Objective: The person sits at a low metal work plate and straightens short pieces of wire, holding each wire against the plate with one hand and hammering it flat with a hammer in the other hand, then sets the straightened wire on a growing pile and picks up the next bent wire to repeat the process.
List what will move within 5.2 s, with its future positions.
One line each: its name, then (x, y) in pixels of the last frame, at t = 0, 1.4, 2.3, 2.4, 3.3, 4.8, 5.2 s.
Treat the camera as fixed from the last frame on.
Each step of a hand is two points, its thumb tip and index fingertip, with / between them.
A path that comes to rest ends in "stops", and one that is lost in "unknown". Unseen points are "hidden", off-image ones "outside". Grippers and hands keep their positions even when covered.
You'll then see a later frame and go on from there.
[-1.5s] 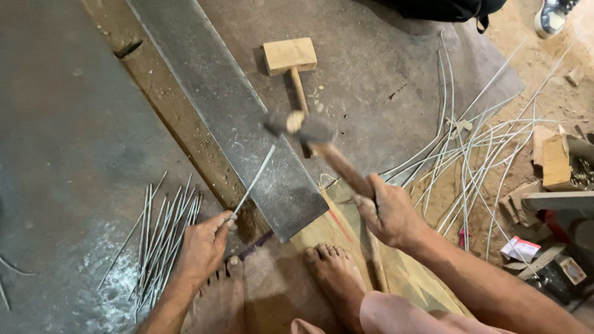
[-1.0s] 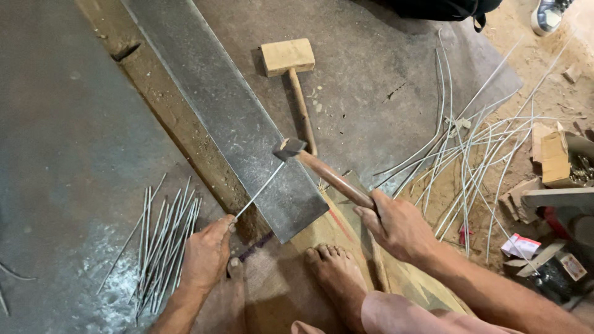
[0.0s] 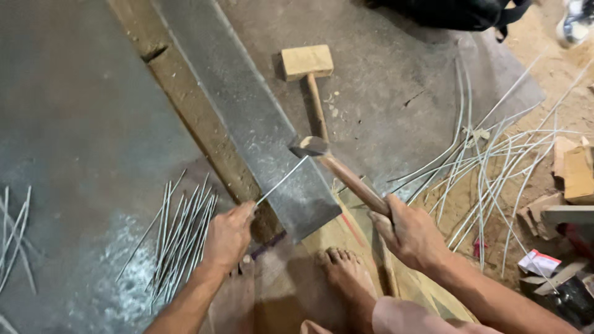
metal hammer with wooden handle: (345, 175) (333, 141) (335, 168) (353, 184) (329, 171) (328, 198) (343, 211)
short metal wire: (278, 185) (312, 198) (279, 195) (278, 196) (277, 205) (281, 192) (279, 190)
left hand: (247, 216)/(253, 204) (301, 256)/(303, 247) (269, 236)/(266, 228) (268, 236)/(266, 230) (269, 248)/(264, 244) (274, 228)/(272, 222) (271, 226)/(270, 221)
right hand: (371, 216)/(384, 210) (309, 202)/(319, 198) (367, 214)/(380, 210) (372, 222)/(380, 212) (357, 203)/(373, 197) (356, 225)/(371, 216) (365, 229)/(374, 222)

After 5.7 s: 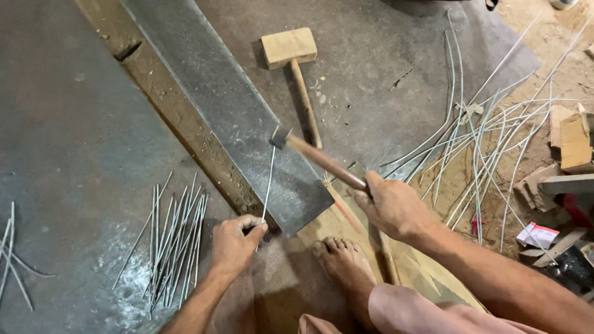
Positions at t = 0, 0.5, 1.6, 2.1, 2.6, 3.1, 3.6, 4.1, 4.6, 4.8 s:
metal hammer with wooden handle: (323, 161) (336, 152) (317, 182) (337, 201) (350, 194) (349, 182) (348, 167) (350, 162) (321, 183) (320, 191)
short metal wire: (269, 186) (268, 199) (273, 184) (191, 197) hidden hidden hidden hidden hidden hidden
short metal wire: hidden hidden hidden hidden hidden outside (233, 182) (263, 190) (259, 192) (263, 187)
left hand: (263, 225)/(262, 219) (265, 238)/(263, 233) (271, 222)/(268, 219) (212, 242)/(207, 239) (48, 321)/(25, 326) outside (217, 214)/(216, 205) (241, 220)/(244, 209) (243, 217)/(245, 208) (246, 213)/(249, 205)
right hand: (358, 198)/(372, 196) (351, 182)/(367, 176) (349, 211)/(366, 204) (364, 228)/(375, 217) (361, 225)/(366, 201) unknown

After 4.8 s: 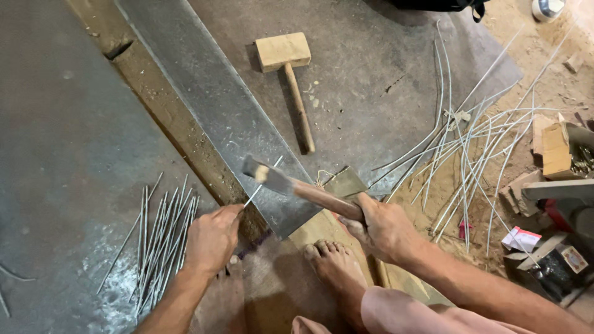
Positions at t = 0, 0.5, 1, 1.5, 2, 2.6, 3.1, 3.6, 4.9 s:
metal hammer with wooden handle: (314, 195) (318, 184) (329, 182) (318, 172) (312, 174) (313, 182) (440, 212) (430, 210) (326, 178)
short metal wire: (256, 190) (256, 189) (258, 180) (255, 189) (261, 179) (262, 175) (182, 191) (158, 188) hidden
left hand: (238, 217)/(242, 208) (239, 214)/(242, 207) (242, 210)/(243, 205) (238, 220)/(242, 212) (245, 209)/(249, 205) (244, 211)/(247, 207) (189, 243)/(193, 236) (174, 250)/(174, 240) (223, 256)/(224, 235)
right hand: (340, 218)/(358, 207) (345, 212)/(362, 209) (354, 215)/(364, 204) (351, 204)/(363, 192) (340, 204)/(356, 194) (348, 211)/(360, 204) (428, 221)/(418, 237) (422, 222)/(411, 240) (357, 211)/(367, 203)

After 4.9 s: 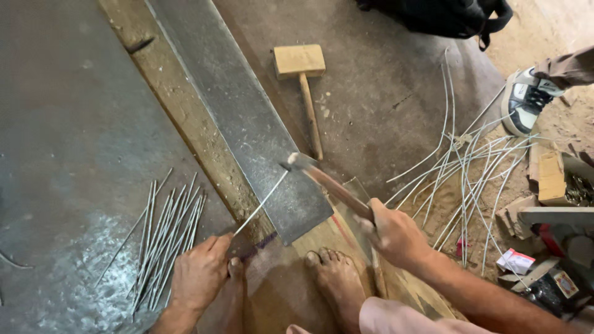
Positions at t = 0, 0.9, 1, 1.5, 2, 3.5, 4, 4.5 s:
metal hammer with wooden handle: (334, 187) (329, 137) (325, 133) (333, 177) (318, 179) (343, 189) (319, 165) (338, 145)
short metal wire: (259, 206) (300, 207) (283, 206) (269, 204) (270, 209) (265, 202) (265, 206) (265, 213)
left hand: (227, 257)/(229, 236) (293, 261)/(296, 253) (277, 255)/(279, 249) (260, 246)/(260, 246) (264, 245)/(263, 245) (263, 236)/(265, 235) (264, 244)/(266, 244) (265, 250)/(267, 251)
right hand: (363, 221)/(373, 215) (306, 199)/(312, 193) (314, 195)/(320, 191) (354, 211)/(362, 208) (347, 216)/(362, 213) (351, 211)/(362, 204) (348, 201)/(361, 198) (352, 190)/(366, 189)

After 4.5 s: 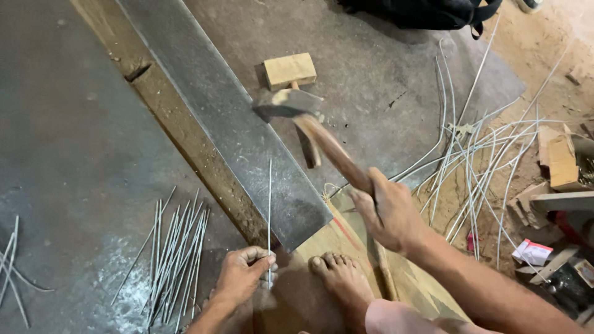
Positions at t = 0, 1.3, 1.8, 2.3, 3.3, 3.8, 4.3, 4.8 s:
metal hammer with wooden handle: (330, 148) (341, 207) (341, 202) (347, 196) (332, 184) (323, 202) (314, 202) (314, 215)
short metal wire: (269, 221) (157, 250) hidden hidden hidden hidden hidden hidden
short metal wire: hidden hidden outside (190, 209) (264, 199) (271, 191) (268, 195) (274, 188)
left hand: (271, 258)/(273, 259) (162, 290)/(155, 290) outside (173, 244)/(174, 234) (244, 226)/(246, 216) (250, 217)/(252, 209) (248, 222)/(249, 216) (249, 217)/(250, 214)
right hand: (348, 192)/(363, 190) (357, 232)/(367, 225) (355, 222)/(364, 225) (367, 231)/(369, 225) (363, 220)/(377, 212) (351, 226)/(365, 218) (344, 227)/(363, 222) (347, 235)/(362, 224)

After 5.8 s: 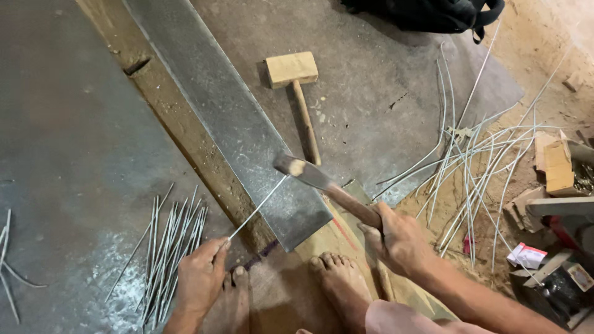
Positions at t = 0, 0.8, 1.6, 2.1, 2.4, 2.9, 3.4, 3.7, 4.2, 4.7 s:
metal hammer with wooden handle: (342, 198) (302, 174) (318, 148) (344, 171) (329, 207) (320, 170) (315, 145) (309, 160) (304, 161) (300, 170)
short metal wire: (256, 210) (294, 239) (301, 205) (270, 198) (271, 199) (270, 205) (269, 207) (269, 209) stops
left hand: (226, 244)/(226, 238) (264, 243)/(274, 228) (295, 264)/(295, 256) (269, 244)/(266, 238) (271, 243)/(271, 241) (272, 246)/(271, 245) (273, 252)/(274, 252) (271, 252)/(274, 251) (270, 255)/(274, 255) (272, 255)/(267, 250)
right hand: (362, 224)/(376, 216) (319, 240)/(322, 229) (303, 211)/(308, 206) (354, 211)/(361, 214) (349, 234)/(362, 229) (347, 209)/(360, 208) (340, 187)/(354, 188) (331, 191)/(348, 192) (328, 193)/(344, 192) (325, 201)/(342, 196)

